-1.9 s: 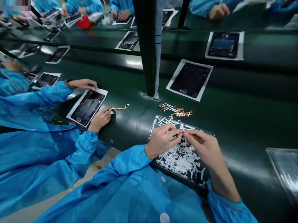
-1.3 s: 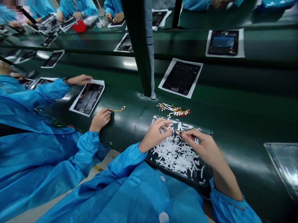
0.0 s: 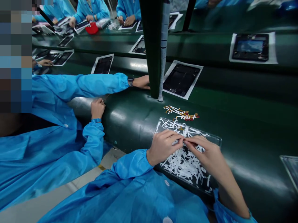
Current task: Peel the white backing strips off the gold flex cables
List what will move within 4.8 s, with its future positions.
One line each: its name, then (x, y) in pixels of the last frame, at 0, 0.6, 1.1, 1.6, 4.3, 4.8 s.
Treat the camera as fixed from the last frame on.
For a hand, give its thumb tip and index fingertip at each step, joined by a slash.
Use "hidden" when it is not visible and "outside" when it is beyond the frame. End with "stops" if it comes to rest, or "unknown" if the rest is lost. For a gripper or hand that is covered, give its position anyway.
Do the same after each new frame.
gold flex cable: (183, 139) (206, 138) (187, 138) (185, 138) (130, 103) (130, 103)
left hand: (182, 140)/(183, 139) (165, 128)/(176, 131) (186, 140)/(188, 139) (183, 139)/(184, 138) (116, 113)/(117, 110) (117, 113)/(119, 111)
right hand: (185, 143)/(182, 142) (209, 147)/(202, 136) (194, 145)/(186, 132) (189, 139)/(187, 140) unknown

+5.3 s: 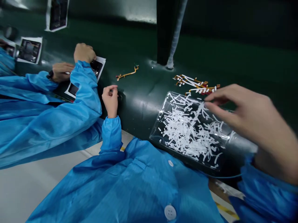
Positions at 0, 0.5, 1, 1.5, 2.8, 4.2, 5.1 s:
gold flex cable: hidden (193, 91) (257, 94) (214, 114) (206, 119) (205, 120) (214, 120)
left hand: (114, 89)/(116, 86) (115, 89)/(117, 87) (177, 101)/(180, 99) (211, 115)/(215, 111) (200, 115)/(199, 115) (201, 117)/(199, 117) (209, 122)/(208, 118)
right hand: (203, 98)/(205, 97) (188, 94)/(190, 90) (266, 92)/(267, 92) (214, 122)/(211, 117) (207, 120)/(203, 119) (207, 123)/(204, 122) (218, 126)/(219, 108)

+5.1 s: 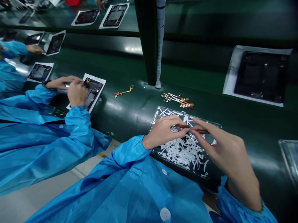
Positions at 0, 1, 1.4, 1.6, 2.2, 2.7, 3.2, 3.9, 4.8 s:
gold flex cable: (192, 129) (186, 124) (186, 118) (187, 119) (182, 119) (182, 121) (134, 103) (131, 102) (130, 101)
gold flex cable: hidden hidden hidden hidden hidden hidden hidden (175, 100) (192, 117)
left hand: (189, 130)/(188, 128) (186, 124)/(185, 124) (183, 119)/(187, 124) (186, 121)/(189, 126) (182, 120)/(185, 125) (178, 122)/(181, 126) (123, 103)/(125, 102) (119, 105)/(122, 103) (188, 118)/(190, 115)
right hand: (195, 133)/(193, 119) (188, 129)/(189, 131) (187, 128)/(187, 123) (189, 126)/(186, 121) (186, 126)/(185, 120) (191, 126)/(190, 127) (176, 106)/(179, 105) (175, 101)/(176, 100) (193, 122)/(191, 120)

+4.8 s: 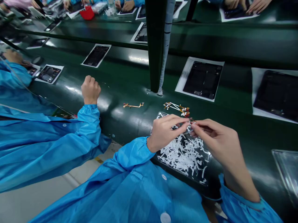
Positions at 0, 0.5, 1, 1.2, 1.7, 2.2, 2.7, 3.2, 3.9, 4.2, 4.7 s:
gold flex cable: (191, 123) (186, 125) (182, 128) (181, 124) (179, 126) (178, 127) (179, 129) (180, 129) (187, 136) (186, 136) (185, 133)
left hand: (188, 123)/(189, 121) (181, 122)/(182, 123) (178, 124)/(182, 124) (178, 124)/(180, 121) (177, 124)/(176, 125) (175, 123)/(176, 123) (176, 123)/(175, 120) (177, 127)/(176, 127) (186, 139)/(187, 135) (186, 138)/(187, 133) (184, 136)/(184, 133)
right hand: (192, 127)/(191, 126) (187, 128)/(184, 127) (184, 130)/(183, 130) (182, 127)/(181, 127) (178, 127)/(178, 128) (180, 129)/(179, 129) (180, 131)/(179, 130) (183, 131)/(179, 131) (186, 142)/(185, 123) (188, 140)/(187, 124) (190, 136)/(188, 129)

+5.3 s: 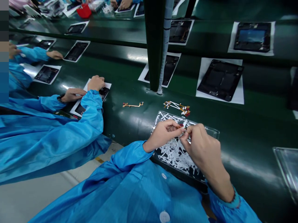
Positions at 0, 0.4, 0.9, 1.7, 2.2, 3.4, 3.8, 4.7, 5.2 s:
gold flex cable: (183, 127) (182, 125) (181, 125) (181, 124) (182, 124) (178, 123) (152, 122) (125, 109) (119, 112)
left hand: (186, 130)/(181, 131) (182, 126)/(181, 131) (182, 127)/(182, 134) (180, 124)/(180, 131) (183, 126)/(183, 133) (177, 124)/(174, 126) (154, 117)/(154, 120) (120, 114)/(131, 115) (114, 118)/(119, 115)
right hand: (186, 132)/(187, 134) (185, 133)/(185, 133) (185, 131)/(183, 125) (189, 130)/(191, 129) (185, 127)/(185, 126) (193, 130)/(194, 128) (151, 114)/(154, 115) (129, 104)/(133, 103) (149, 100)/(153, 101)

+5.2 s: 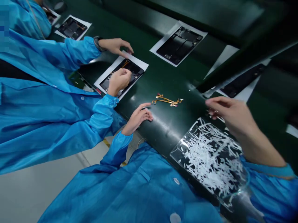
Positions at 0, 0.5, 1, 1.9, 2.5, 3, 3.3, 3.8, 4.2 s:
gold flex cable: hidden hidden hidden (230, 116) (270, 170) (250, 168) (245, 165) stops
left hand: (148, 108)/(150, 105) (165, 133)/(168, 132) (163, 136)/(167, 136) (163, 117)/(166, 113) (241, 159)/(248, 159) (249, 166)/(255, 165) (240, 161)/(248, 163) (243, 161)/(249, 162) (241, 167)/(248, 165)
right hand: (205, 102)/(205, 104) (236, 128)/(236, 130) (213, 110)/(216, 107) (229, 108)/(228, 111) (286, 166)/(274, 163) (253, 174)/(247, 168) (251, 174)/(244, 169) (249, 171)/(239, 167) (249, 171)/(240, 162)

